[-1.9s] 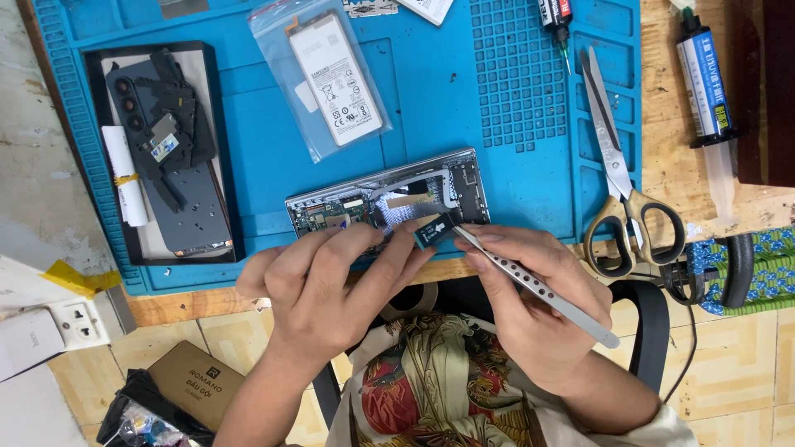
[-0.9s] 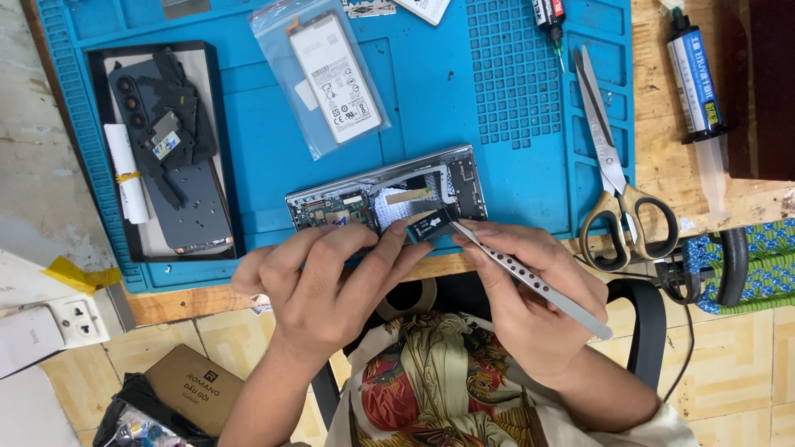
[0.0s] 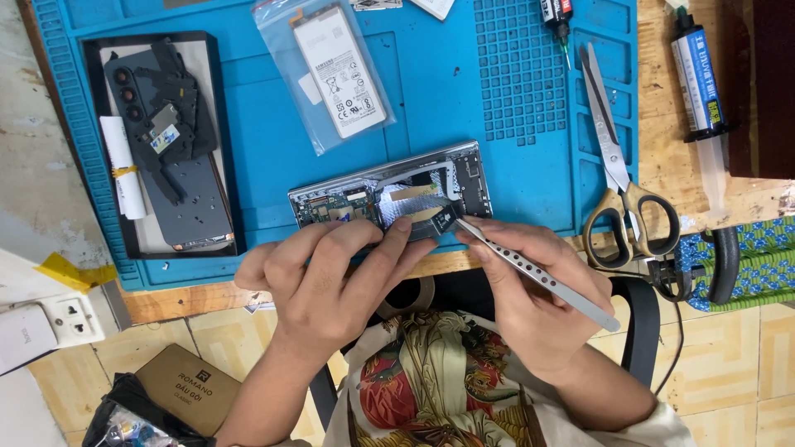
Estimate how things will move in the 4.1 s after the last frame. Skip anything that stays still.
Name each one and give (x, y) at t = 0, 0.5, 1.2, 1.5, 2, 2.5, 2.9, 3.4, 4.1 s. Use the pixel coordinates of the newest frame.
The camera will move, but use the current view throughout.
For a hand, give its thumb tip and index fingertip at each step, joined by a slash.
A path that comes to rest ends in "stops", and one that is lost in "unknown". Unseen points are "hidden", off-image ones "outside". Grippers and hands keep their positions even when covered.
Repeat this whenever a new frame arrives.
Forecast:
metal tweezers with perforated handle: (535, 273) (530, 282) (514, 304) (510, 328) (484, 388) (533, 272) (519, 247) (508, 254) (512, 254)
black flex cable with white arrow: (441, 219) (440, 220) (422, 225) (430, 224) (417, 225) (417, 225) (420, 220) stops
left hand: (431, 246)/(404, 226) (436, 247)/(404, 233) (438, 247)/(399, 253) (432, 248)/(409, 236) (398, 302)/(381, 277) (390, 287)/(377, 276) (438, 246)/(401, 228) (440, 232)/(410, 201) (435, 232)/(407, 191)
right hand: (468, 250)/(486, 235) (467, 255)/(485, 237) (463, 265)/(464, 256) (451, 275)/(450, 269) (423, 356)/(426, 359) (458, 241)/(477, 228) (458, 220)/(471, 206) stops

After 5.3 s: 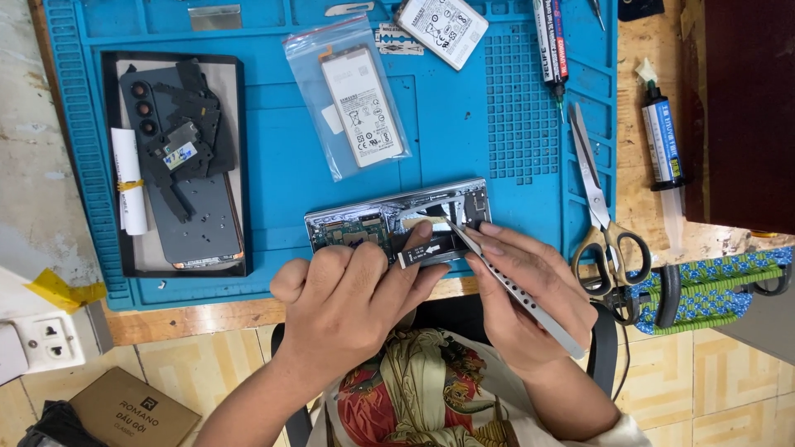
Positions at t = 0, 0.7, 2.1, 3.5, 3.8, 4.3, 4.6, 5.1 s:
metal tweezers with perforated handle: (515, 291) (516, 296) (525, 327) hidden hidden hidden hidden hidden
short white phone battery: (442, 25) (442, 25) (442, 25) (442, 25) (442, 25) (412, 18) (434, 2) (412, 429)
tan tape backing strip: (427, 223) (430, 225) (413, 245) hidden hidden hidden hidden hidden
left hand: (448, 269)/(409, 253) (441, 270)/(386, 287) (423, 284)/(381, 250) (330, 396)/(339, 385) (308, 367)/(321, 340) (342, 373)/(342, 324) (324, 423)/(357, 383) (349, 269)/(336, 222)
right hand: (473, 257)/(483, 252) (468, 260)/(482, 252) (465, 297)/(475, 295) outside (376, 440)/(370, 442) (409, 73)/outside (420, 68)/(439, 13) outside/(363, 416)

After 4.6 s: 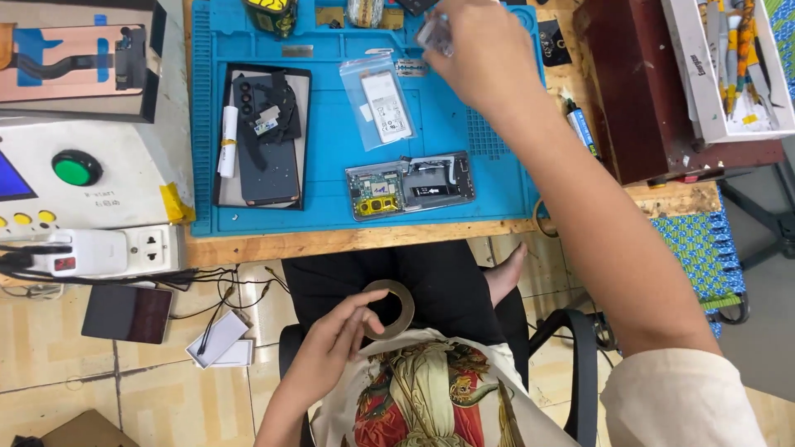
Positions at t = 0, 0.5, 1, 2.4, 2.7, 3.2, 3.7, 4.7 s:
short white phone battery: (435, 32) (427, 277) (438, 271) (422, 191) (421, 189) (419, 181) (408, 181) (417, 208)
left hand: (354, 312)/(379, 287) (388, 156)/(381, 130) (408, 134)/(402, 139) (406, 126)/(392, 128) (404, 128)/(392, 128) (381, 132)/(366, 132) (406, 172)/(396, 204) (404, 195)/(398, 229)
right hand: (429, 56)/(440, 24) (431, 273)/(397, 237) (448, 270)/(415, 224) (413, 183)/(393, 153) (407, 184)/(399, 150) (411, 177)/(402, 142) (406, 177)/(393, 139) (441, 175)/(432, 150)

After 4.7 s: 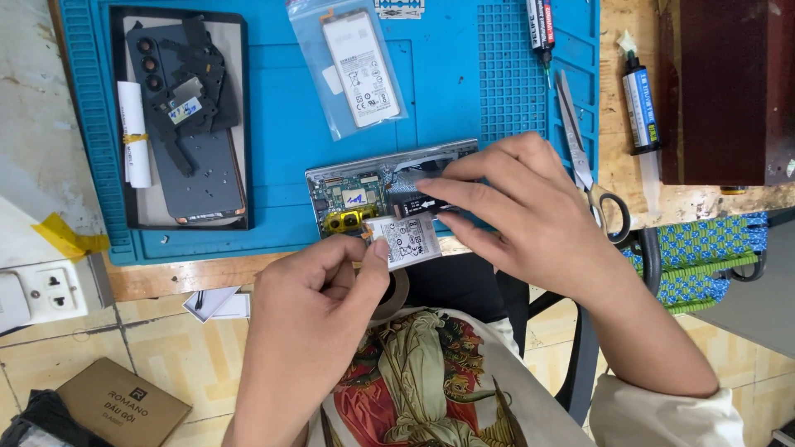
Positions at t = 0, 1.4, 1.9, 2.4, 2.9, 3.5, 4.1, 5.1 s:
short white phone battery: (405, 240) (423, 198) (424, 194) (419, 196) (417, 194) (405, 183) stops
black flex cable with white arrow: (422, 205) (476, 208) (443, 209) (427, 215) (420, 222) (420, 222) (420, 222) hidden
plain black flex cable: hidden (404, 153) (404, 153) (404, 153) (404, 153) (375, 135) (371, 131) (383, 146)
left hand: (383, 246)/(374, 299) (408, 207)/(399, 260) (406, 206)/(394, 263) (406, 208)/(400, 252) (365, 197)/(361, 208) (362, 142)/(360, 141) (365, 146)/(365, 135) (352, 222)/(329, 189)
right hand: (437, 214)/(424, 183) (455, 214)/(469, 191) (434, 225)/(434, 190) (427, 234)/(422, 193) (423, 217)/(398, 179) (422, 205)/(384, 170) (423, 202)/(380, 174) (440, 201)/(383, 181)

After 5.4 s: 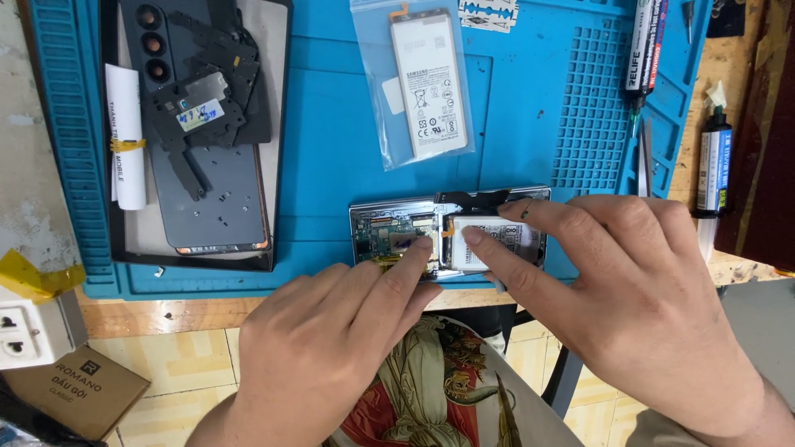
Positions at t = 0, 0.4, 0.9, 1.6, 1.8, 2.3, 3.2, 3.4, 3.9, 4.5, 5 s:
left hand: (437, 298)/(422, 244) (437, 296)/(422, 255) (433, 305)/(423, 252) (428, 293)/(421, 242) (435, 262)/(433, 227) (460, 242)/(453, 225) (450, 227)/(445, 225) (448, 229)/(447, 221) (463, 232)/(450, 222) (378, 250)/(417, 224) (419, 269)/(434, 239)
right hand: (531, 265)/(474, 234) (526, 263)/(471, 235) (525, 278)/(476, 244) (524, 279)/(473, 245) (524, 278)/(475, 244) (520, 276)/(481, 245) (514, 275)/(477, 246) (516, 275)/(476, 245) (518, 274)/(478, 246) (524, 260)/(457, 234) (522, 268)/(461, 236)

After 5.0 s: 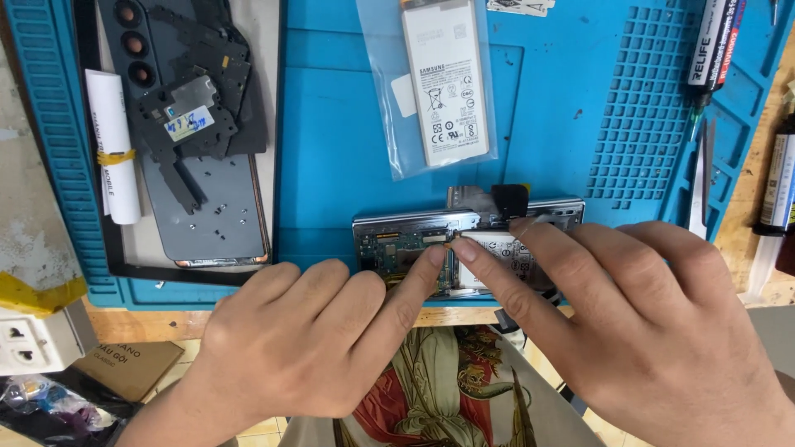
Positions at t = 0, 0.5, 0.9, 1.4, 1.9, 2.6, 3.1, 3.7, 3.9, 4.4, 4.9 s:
plain black flex cable: (488, 199) (495, 203) (500, 211) (499, 208) (498, 207) (497, 206) (494, 208) (507, 212) (521, 216) (519, 215) (514, 218)
left hand: (417, 290)/(436, 257) (426, 298)/(443, 263) (426, 298)/(444, 262) (423, 295)/(443, 261) (425, 293)/(443, 256) (424, 300)/(442, 260) (415, 295)/(437, 264) (483, 235)/(476, 192) (487, 220)/(464, 231) (484, 218)/(471, 218) (481, 220)/(466, 216)
right hand: (542, 286)/(470, 250) (527, 300)/(472, 248) (520, 299)/(474, 248) (519, 308)/(476, 251) (524, 303)/(475, 247) (520, 304)/(472, 248) (532, 291)/(490, 256) (528, 313)/(492, 265) (526, 307)/(489, 261) (533, 305)/(490, 262) (556, 298)/(495, 269)

